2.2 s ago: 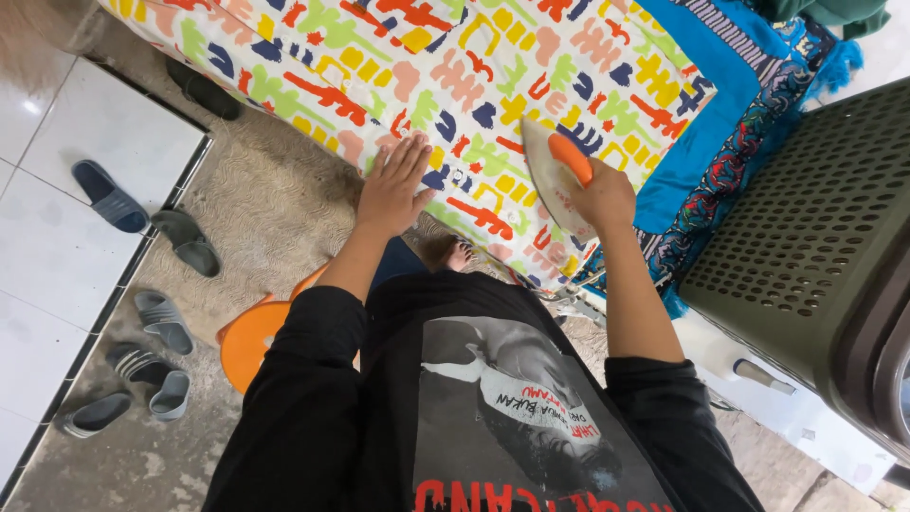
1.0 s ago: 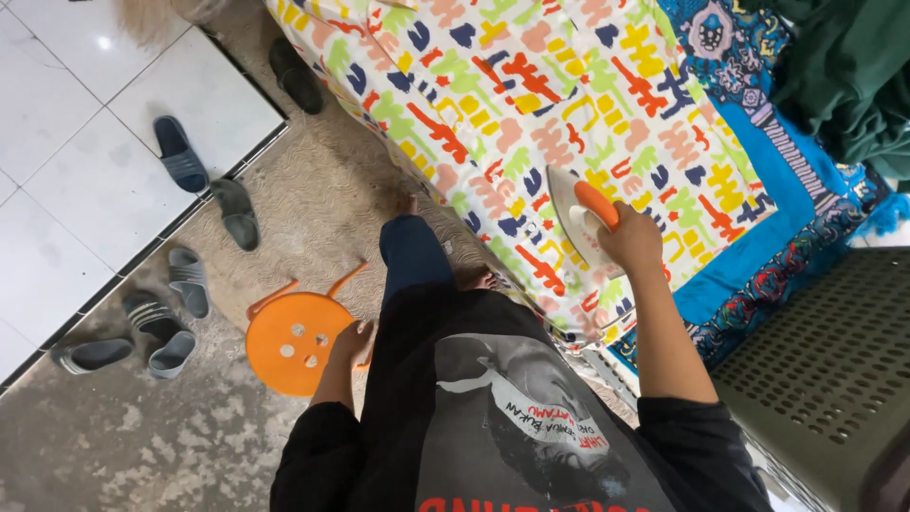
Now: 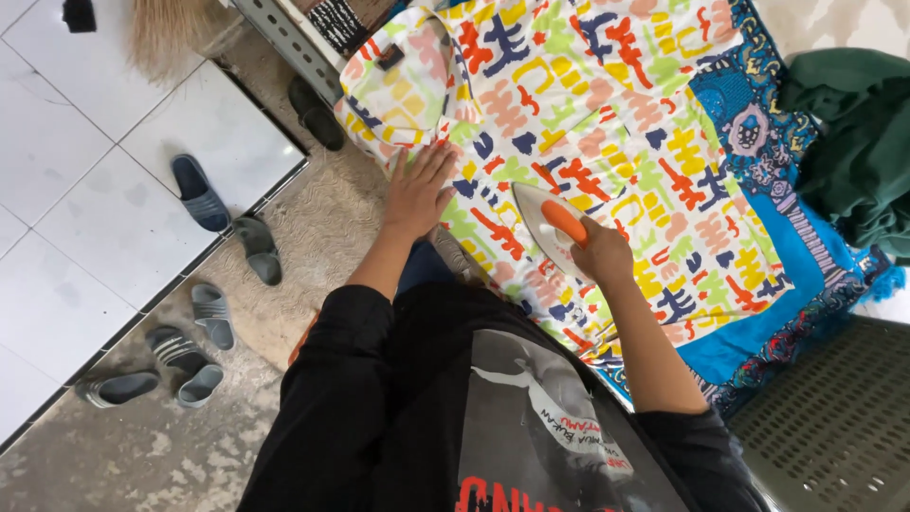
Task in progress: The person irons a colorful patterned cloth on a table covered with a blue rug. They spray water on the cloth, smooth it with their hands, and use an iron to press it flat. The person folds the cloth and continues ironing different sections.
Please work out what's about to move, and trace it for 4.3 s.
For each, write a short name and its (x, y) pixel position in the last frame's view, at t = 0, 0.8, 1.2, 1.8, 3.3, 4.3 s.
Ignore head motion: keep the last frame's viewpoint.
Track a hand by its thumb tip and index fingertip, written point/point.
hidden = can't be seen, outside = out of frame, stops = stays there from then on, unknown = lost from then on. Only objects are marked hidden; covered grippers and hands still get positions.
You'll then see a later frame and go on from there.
iron with orange handle: (553, 228) (704, 361) (721, 403) outside (657, 370) (667, 333)
white shirt with colorful pattern: (569, 171) (569, 171) (569, 171) (545, 151) (560, 171) (560, 171)
left hand: (456, 185)/(456, 150) (453, 182)/(449, 146) (579, 316)/(590, 304) (649, 385)/(648, 381) (611, 304)/(621, 270) (606, 301)/(622, 265)
right hand: (574, 250)/(578, 228) (710, 365)/(719, 375) (724, 420)/(730, 426) outside (668, 398)/(665, 377) (678, 360)/(681, 346)

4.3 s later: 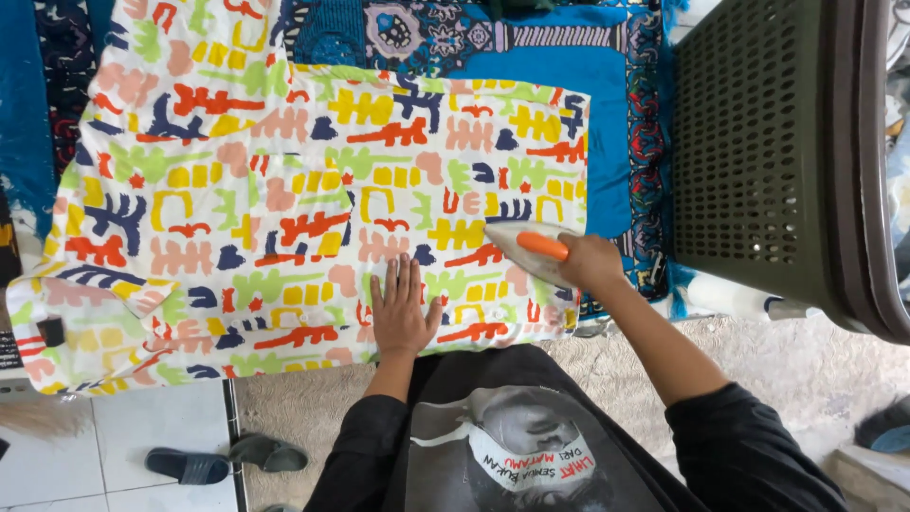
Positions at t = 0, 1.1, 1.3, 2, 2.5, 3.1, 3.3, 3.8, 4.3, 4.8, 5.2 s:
iron with orange handle: (535, 249) (509, 151) (505, 112) (586, 118) (474, 219) (421, 190) (398, 215) (356, 198) (315, 147) (310, 221) (294, 213)
left hand: (439, 297)/(416, 259) (434, 297)/(415, 258) (435, 296)/(415, 258) (433, 298)/(415, 260) (432, 299)/(403, 261) (432, 301)/(407, 263) (434, 303)/(412, 266) (437, 306)/(416, 275) (429, 320)/(402, 281) (207, 283)/(177, 253) (215, 287)/(181, 256)
right hand: (563, 263)/(559, 245) (529, 166)/(529, 142) (517, 122)/(521, 105) (588, 122)/(604, 117) (501, 228)/(492, 210) (445, 197)/(438, 181) (426, 214)/(416, 202) (380, 201)/(374, 183) (319, 152)/(328, 131) (332, 223)/(334, 208) (315, 224)/(321, 206)

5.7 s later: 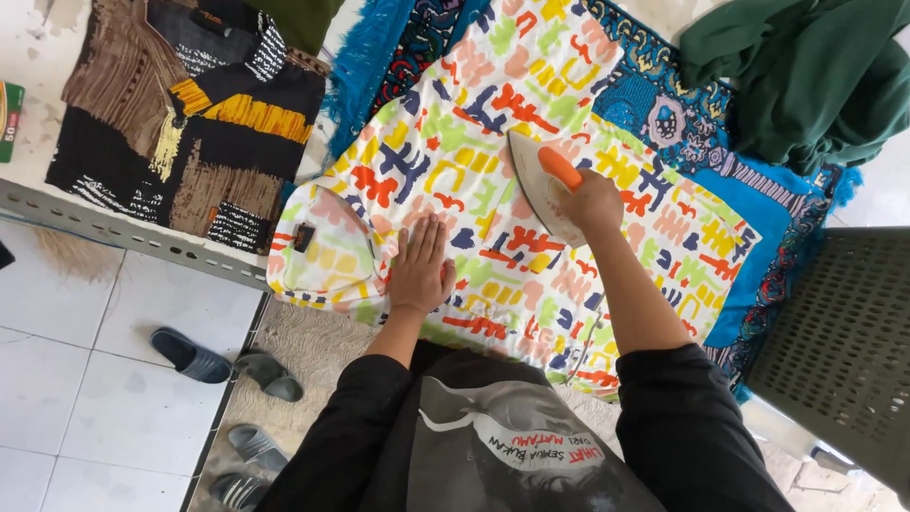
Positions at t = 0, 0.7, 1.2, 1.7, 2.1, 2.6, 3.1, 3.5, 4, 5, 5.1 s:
iron with orange handle: (549, 182) (563, 169) (548, 243) (579, 221) (635, 179) (564, 325) (676, 227) (618, 290) (715, 312) (709, 281) (676, 291)
right hand: (559, 196)/(569, 180) (572, 183)/(584, 167) (568, 258)/(574, 248) (587, 232)/(600, 220) (642, 188)/(658, 186) (580, 340)/(581, 328) (684, 238)/(692, 237) (621, 307)/(628, 302) (718, 315)/(729, 324) (709, 291)/(713, 300) (676, 308)/(681, 305)

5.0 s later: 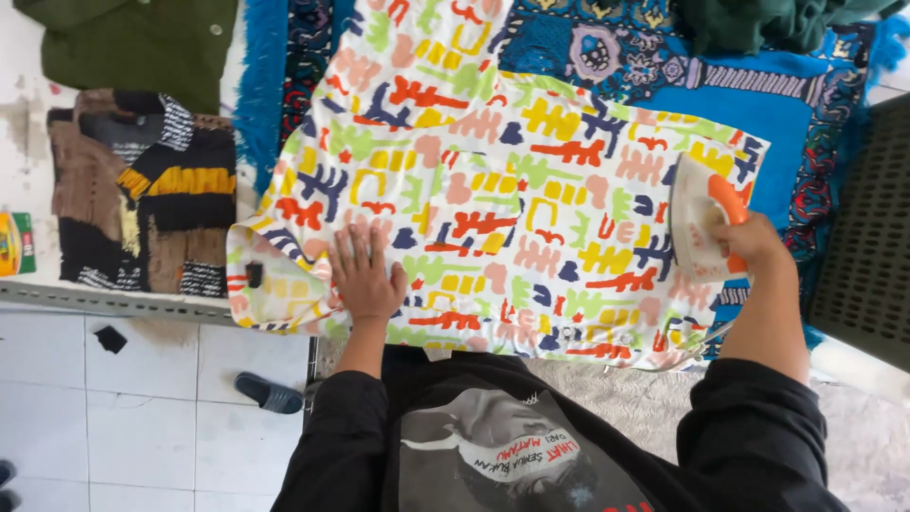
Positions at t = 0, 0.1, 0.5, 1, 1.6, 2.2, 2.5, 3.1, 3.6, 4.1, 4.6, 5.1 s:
iron with orange handle: (707, 216) (666, 238) (517, 265) (407, 213) (380, 191) (359, 233) (350, 153) (351, 160) (329, 191) (352, 251) (316, 208) (307, 206)
white shirt with colorful pattern: (481, 220) (481, 220) (481, 220) (499, 211) (498, 204) (489, 202) (492, 205) (484, 211) (478, 200) (484, 211) stops
left hand: (396, 261)/(372, 226) (395, 261)/(370, 226) (344, 210)/(337, 194) (324, 123)/(309, 119) (302, 107)/(291, 97) (283, 210)/(269, 201) (278, 205)/(275, 206) (268, 207)/(269, 206) (257, 206)/(266, 208) (262, 204)/(269, 207) (252, 233)/(253, 220) (253, 228)/(253, 222)
right hand: (709, 228)/(718, 237) (668, 256)/(677, 252) (530, 287)/(532, 266) (431, 226)/(432, 209) (400, 205)/(404, 184) (377, 257)/(381, 237) (355, 170)/(373, 144) (340, 171)/(371, 149) (324, 204)/(353, 181) (353, 272)/(377, 244) (322, 227)/(340, 200) (318, 227)/(327, 196)

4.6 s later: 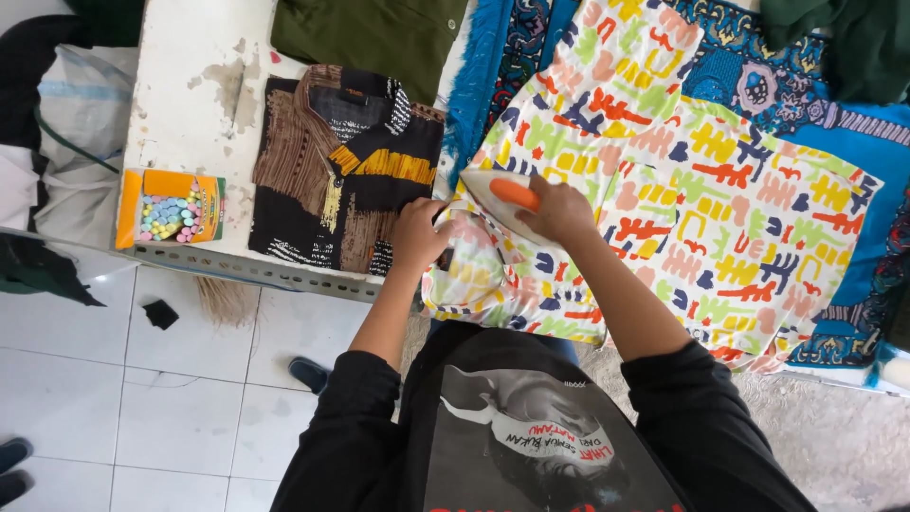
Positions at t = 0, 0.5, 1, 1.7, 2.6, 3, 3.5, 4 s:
iron with orange handle: (509, 201) (507, 198) (539, 149) (555, 128) (627, 251) (688, 270) (725, 291) (889, 345)
left hand: (454, 219)/(445, 207) (450, 214)/(444, 208) (447, 217)/(442, 211) (446, 217)/(442, 211) (433, 220)/(437, 211) (490, 242)/(506, 220) (483, 239)/(497, 223) (481, 332)/(443, 334)
right hand: (517, 219)/(532, 195) (519, 218)/(527, 191) (532, 174)/(552, 149) (546, 152)/(573, 132) (630, 265)/(646, 249) (687, 290)/(702, 278) (726, 300)/(742, 290) (883, 350)/(897, 358)

